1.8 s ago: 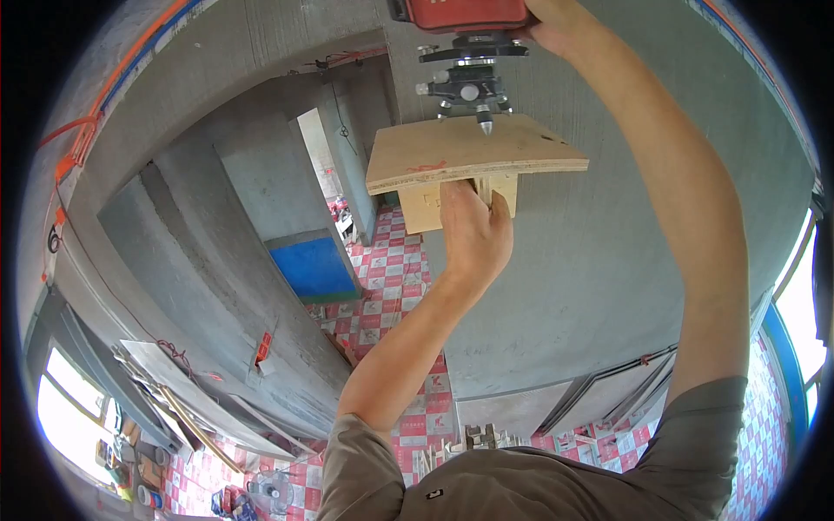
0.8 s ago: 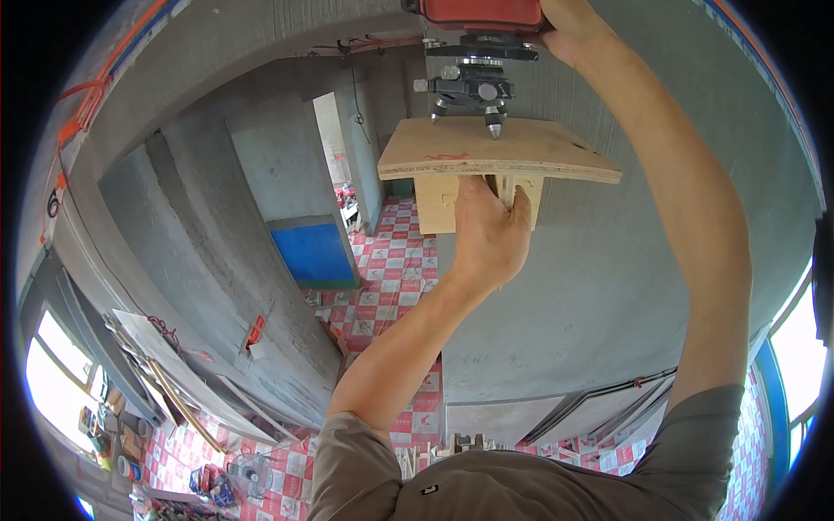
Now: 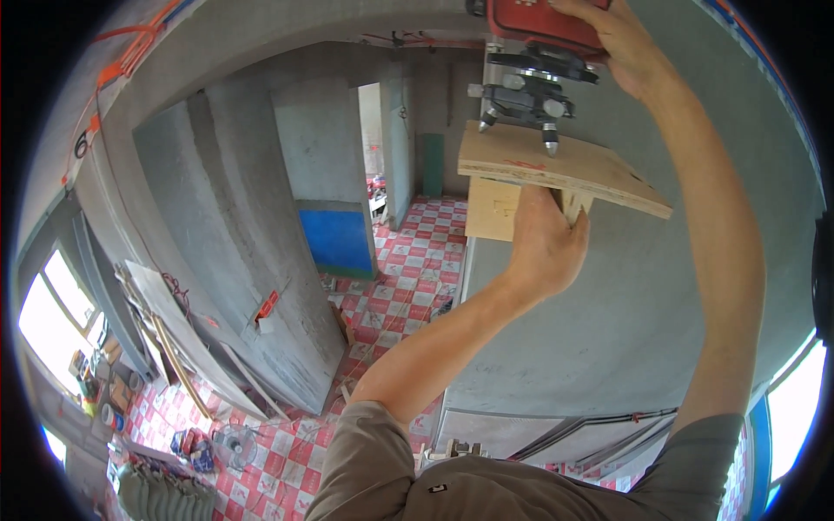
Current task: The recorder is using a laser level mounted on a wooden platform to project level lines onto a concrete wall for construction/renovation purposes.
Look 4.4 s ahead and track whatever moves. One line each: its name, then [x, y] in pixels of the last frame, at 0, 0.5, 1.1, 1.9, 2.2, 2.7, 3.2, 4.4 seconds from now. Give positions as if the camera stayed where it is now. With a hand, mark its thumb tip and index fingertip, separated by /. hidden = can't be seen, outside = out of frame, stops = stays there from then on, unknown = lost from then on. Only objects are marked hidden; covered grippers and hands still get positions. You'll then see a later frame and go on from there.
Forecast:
plywood bracket platform: [550, 177] [545, 179] [548, 174] [532, 178] [530, 184] [540, 179] [578, 179] [600, 193]
red laser level: [540, 60] [540, 59] [534, 61] [500, 43] [498, 40] [509, 26] hidden hidden
left hand: [574, 212]/[561, 179] [577, 210]/[562, 174] [580, 207]/[565, 167] [566, 208]/[535, 166] [548, 195]/[510, 155] [562, 194]/[518, 146] [549, 175]/[506, 134] [621, 256]/[608, 212]
right hand: outside outside [616, 14]/[619, 3] [532, 253]/[559, 208] [529, 250]/[555, 209] [512, 242]/[545, 200] unknown

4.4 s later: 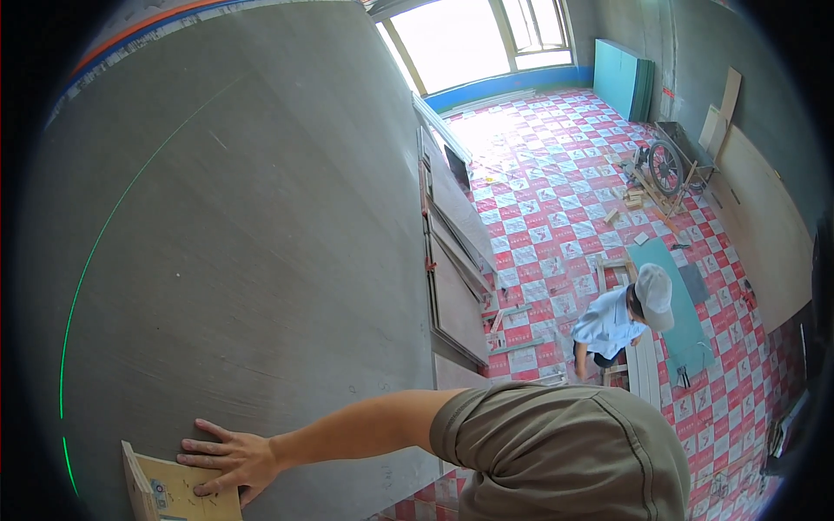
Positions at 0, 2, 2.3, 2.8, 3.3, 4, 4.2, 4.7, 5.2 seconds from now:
plywood bracket platform: [172, 487] [181, 497] [186, 503] [189, 517] [184, 513] [193, 519] [196, 517] [194, 519] [182, 507]
left hand: [226, 465]/[188, 453] [202, 517]/[172, 518] [202, 520]/outside outside outside outside outside outside outside

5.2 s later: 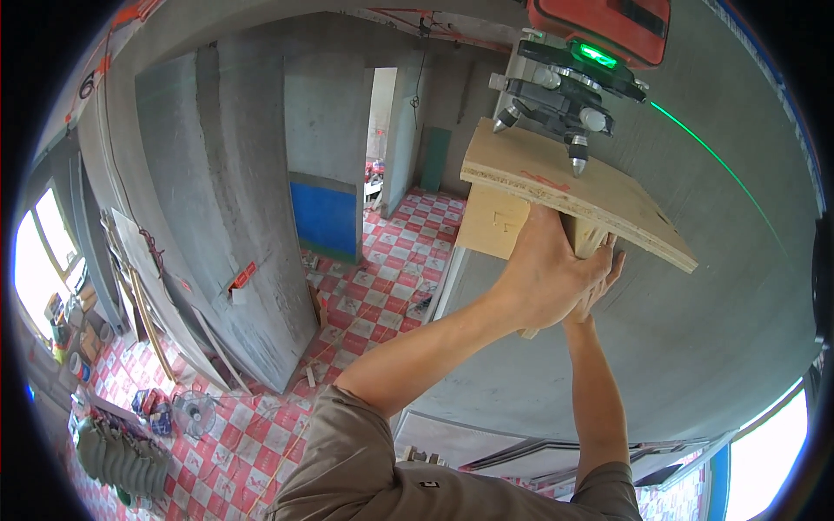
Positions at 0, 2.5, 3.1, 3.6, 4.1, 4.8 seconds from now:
red laser level: [584, 65] hidden hidden [546, 72] [556, 32] [564, 44]

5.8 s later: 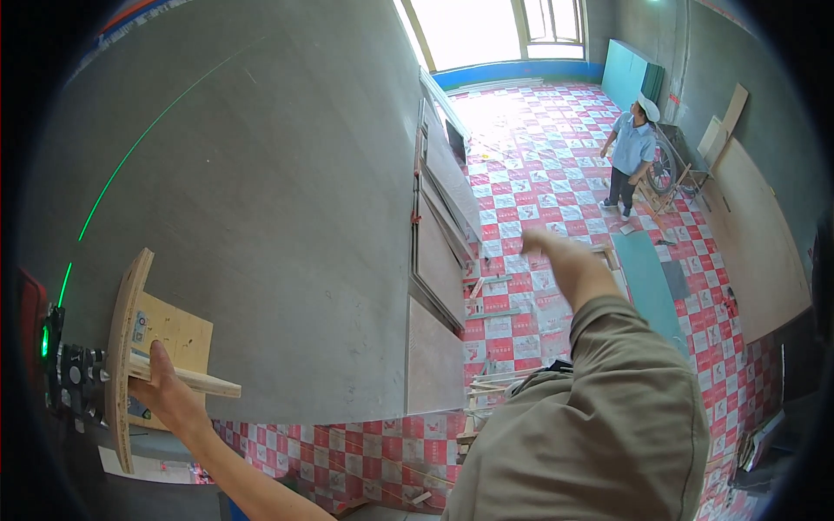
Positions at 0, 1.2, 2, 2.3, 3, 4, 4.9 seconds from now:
plywood bracket platform: [150, 359] [152, 363] [155, 362] [153, 360] [153, 363] [150, 358] [143, 337]
red laser level: [52, 354] [50, 353] [53, 352] [53, 354] [49, 351] [42, 347] [55, 309]
left hand: [151, 328]/[130, 336] [149, 351]/[127, 363] [152, 350]/[125, 364] [151, 351]/[125, 361] [150, 350]/[130, 361] [154, 348]/[133, 357] [177, 314]/[164, 318]
right hand: [541, 247]/[544, 240] [499, 358]/[510, 359] [501, 366]/[506, 360] [500, 369]/[507, 367] [499, 375]/[509, 372] [491, 373]/[500, 372] [508, 365]/[515, 364]

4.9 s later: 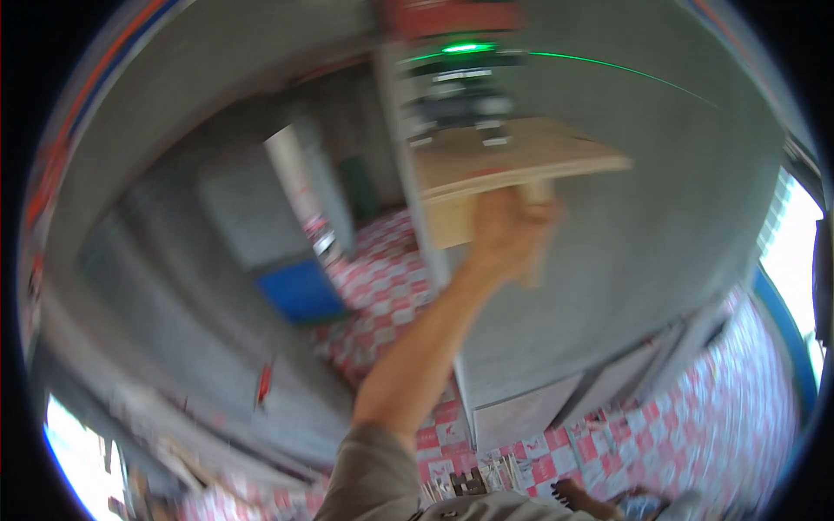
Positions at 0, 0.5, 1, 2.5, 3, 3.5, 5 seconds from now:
plywood bracket platform: [502, 169] [469, 185] [482, 175] [485, 187] [486, 188] [483, 186] [475, 181]
red laser level: [456, 55] [443, 65] [453, 58] [419, 63] [423, 59] [419, 59] [405, 51]
left hand: [550, 202]/[529, 185] [528, 203]/[510, 183] [541, 198]/[524, 176] [496, 213]/[486, 184] [505, 186]/[456, 157] [500, 185]/[452, 156] [500, 184]/[449, 154]
right hand: [548, 486]/[549, 492] [547, 482]/[547, 483] [551, 485]/[551, 488] [527, 491]/[533, 497] [529, 489]/[532, 494] [528, 487]/[533, 492] [514, 307]/[542, 266]

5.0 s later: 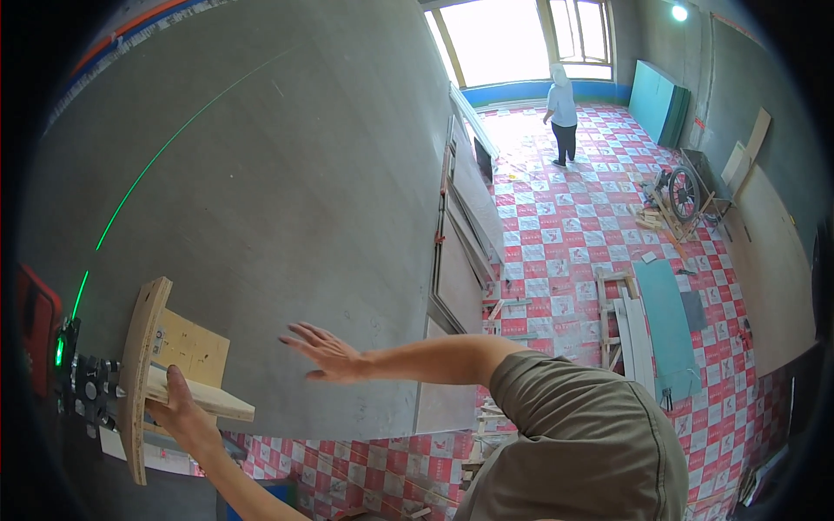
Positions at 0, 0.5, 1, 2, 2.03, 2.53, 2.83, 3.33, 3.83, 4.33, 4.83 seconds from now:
plywood bracket platform: [167, 375] [169, 378] [168, 363] [172, 352] [172, 354] [175, 356] [174, 367] [174, 364] [173, 351] [175, 354] [178, 362]
red laser level: [60, 357] [64, 358] [61, 347] [93, 344] [92, 347] [96, 353] [80, 352] [75, 342] [90, 332] [91, 336] [75, 343]
left hand: [170, 366]/[144, 373] [172, 370]/[145, 373] [185, 362]/[169, 351] [193, 355]/[179, 345] stops
right hand: [310, 379]/[286, 336] [246, 365]/[204, 326] [242, 378]/[198, 345] [234, 363]/[203, 337] [234, 362]/[204, 338] [234, 365]/[203, 339] [232, 373]/[199, 343] [233, 373]/[202, 344] [231, 361]/[205, 336] [231, 363]/[206, 338] [236, 372]/[203, 342]

